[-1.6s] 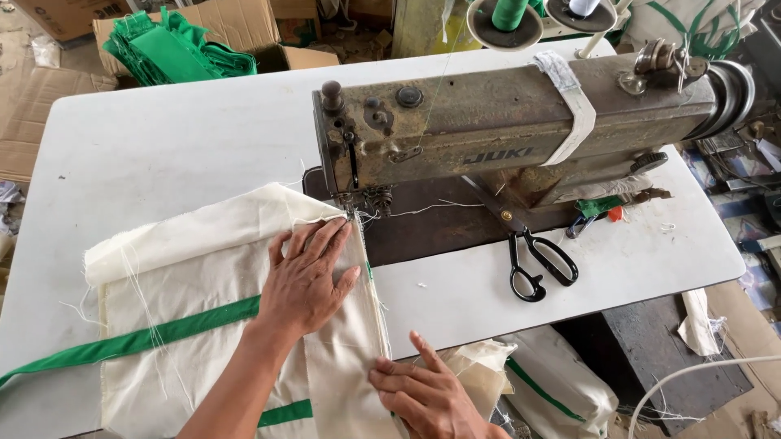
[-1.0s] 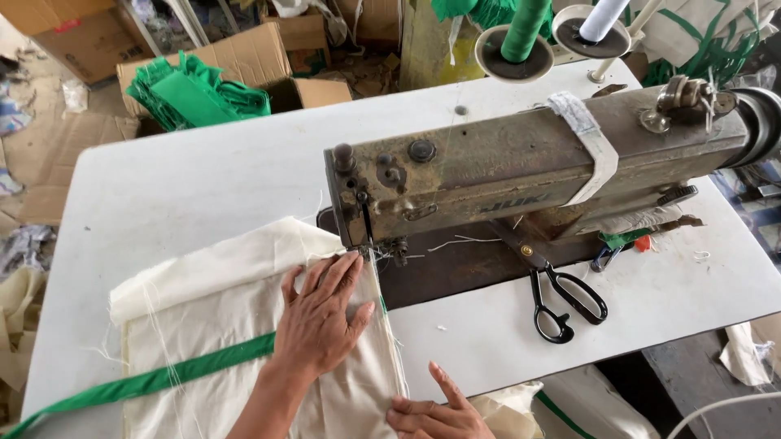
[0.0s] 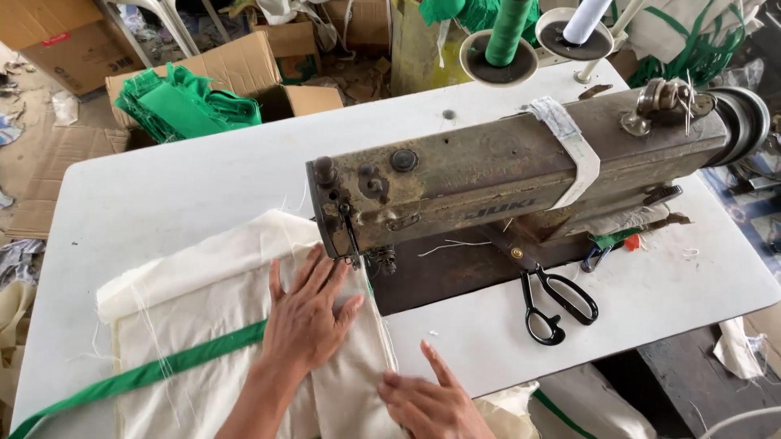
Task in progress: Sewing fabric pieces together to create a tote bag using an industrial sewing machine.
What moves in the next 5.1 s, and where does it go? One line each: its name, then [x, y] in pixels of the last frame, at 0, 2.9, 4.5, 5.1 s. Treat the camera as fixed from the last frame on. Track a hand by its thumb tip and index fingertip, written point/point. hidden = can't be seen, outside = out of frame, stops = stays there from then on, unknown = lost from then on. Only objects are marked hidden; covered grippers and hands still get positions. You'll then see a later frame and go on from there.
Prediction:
left hand: [360, 296]/[344, 260] outside outside/[387, 435] outside/[393, 429]
right hand: [389, 406]/[389, 409] [392, 438]/outside outside [409, 431]/[408, 433]

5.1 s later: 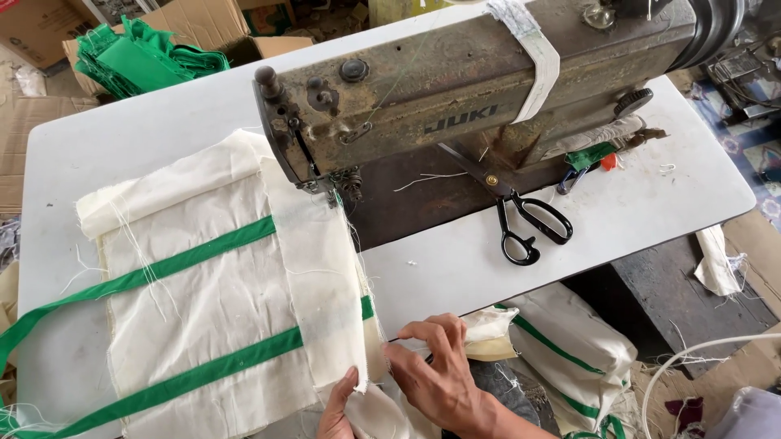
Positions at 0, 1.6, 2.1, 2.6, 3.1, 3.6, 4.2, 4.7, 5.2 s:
cream tote bag with green handles: [229, 293] [216, 298] [218, 302] [220, 283] [215, 268] [214, 261] [198, 230] [202, 215] [196, 208]
right hand: [391, 350]/[387, 350] [378, 362]/[384, 368] [366, 354]/[374, 361] unknown

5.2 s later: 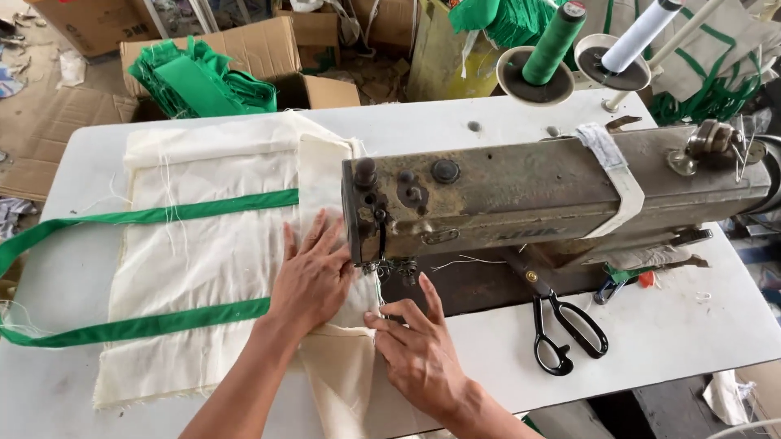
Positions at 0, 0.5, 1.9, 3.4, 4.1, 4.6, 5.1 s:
cream tote bag with green handles: [238, 254] [242, 235] [249, 231] [257, 224] [265, 220] [273, 221] [273, 221]
left hand: [356, 267]/[355, 260] [348, 243]/[350, 220] [389, 336]/[361, 300] [372, 324]/[374, 309] [356, 309]/[360, 305] stops
right hand: [384, 325]/[374, 332] [382, 304]/[374, 310] [392, 294]/[390, 309] [384, 364]/[388, 312] [391, 356]/[390, 313] [387, 359]/[384, 310] [386, 361]/[392, 308]

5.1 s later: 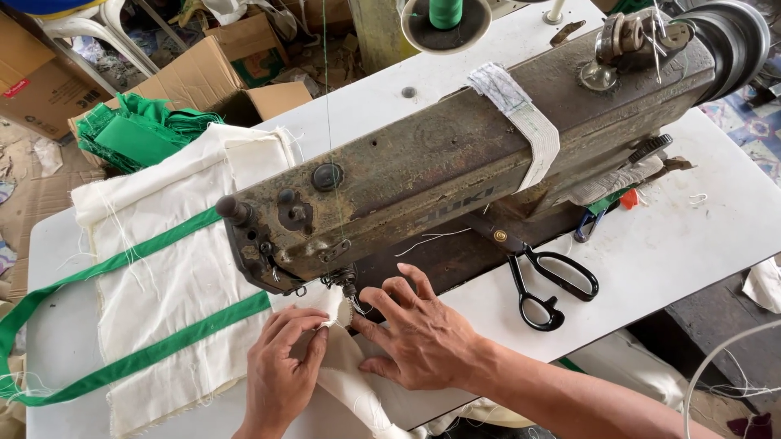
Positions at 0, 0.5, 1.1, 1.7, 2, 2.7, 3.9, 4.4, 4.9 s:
cream tote bag with green handles: [205, 271] [202, 273] [190, 275] [186, 259] [189, 258] [186, 249] [183, 243] [220, 337] [258, 434]
left hand: [322, 329]/[327, 324] [332, 332]/[334, 326] [329, 353]/[335, 320] [319, 343]/[331, 308] [320, 332]/[331, 298] [316, 325]/[326, 294] [314, 314]/[325, 289] unknown
right hand: [361, 371]/[355, 317] [359, 374]/[356, 315] [360, 374]/[359, 327] [354, 357]/[352, 308] [350, 346]/[348, 299] [350, 341]/[345, 289] unknown

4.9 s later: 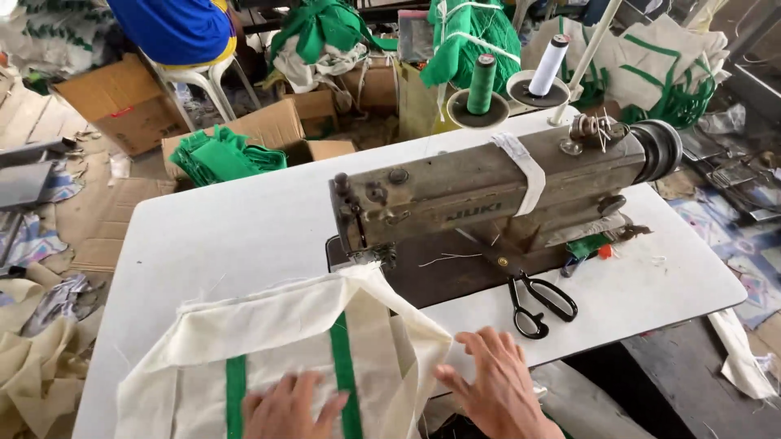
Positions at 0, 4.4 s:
left hand: [344, 395]/[322, 381] [359, 273]/[344, 280]
right hand: [433, 369]/[458, 337] [383, 422]/[379, 430]

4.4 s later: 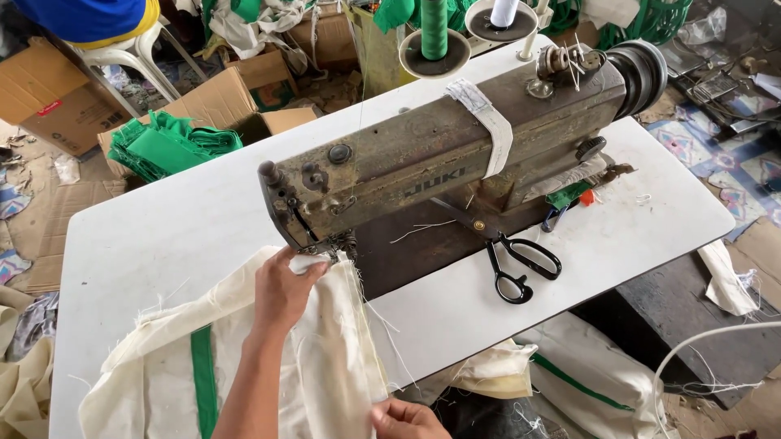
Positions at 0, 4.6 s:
cream tote bag with green handles: [244, 372] [257, 381]
left hand: [324, 261]/[309, 270] [354, 364]/[307, 321]
right hand: [371, 411]/[367, 421] outside

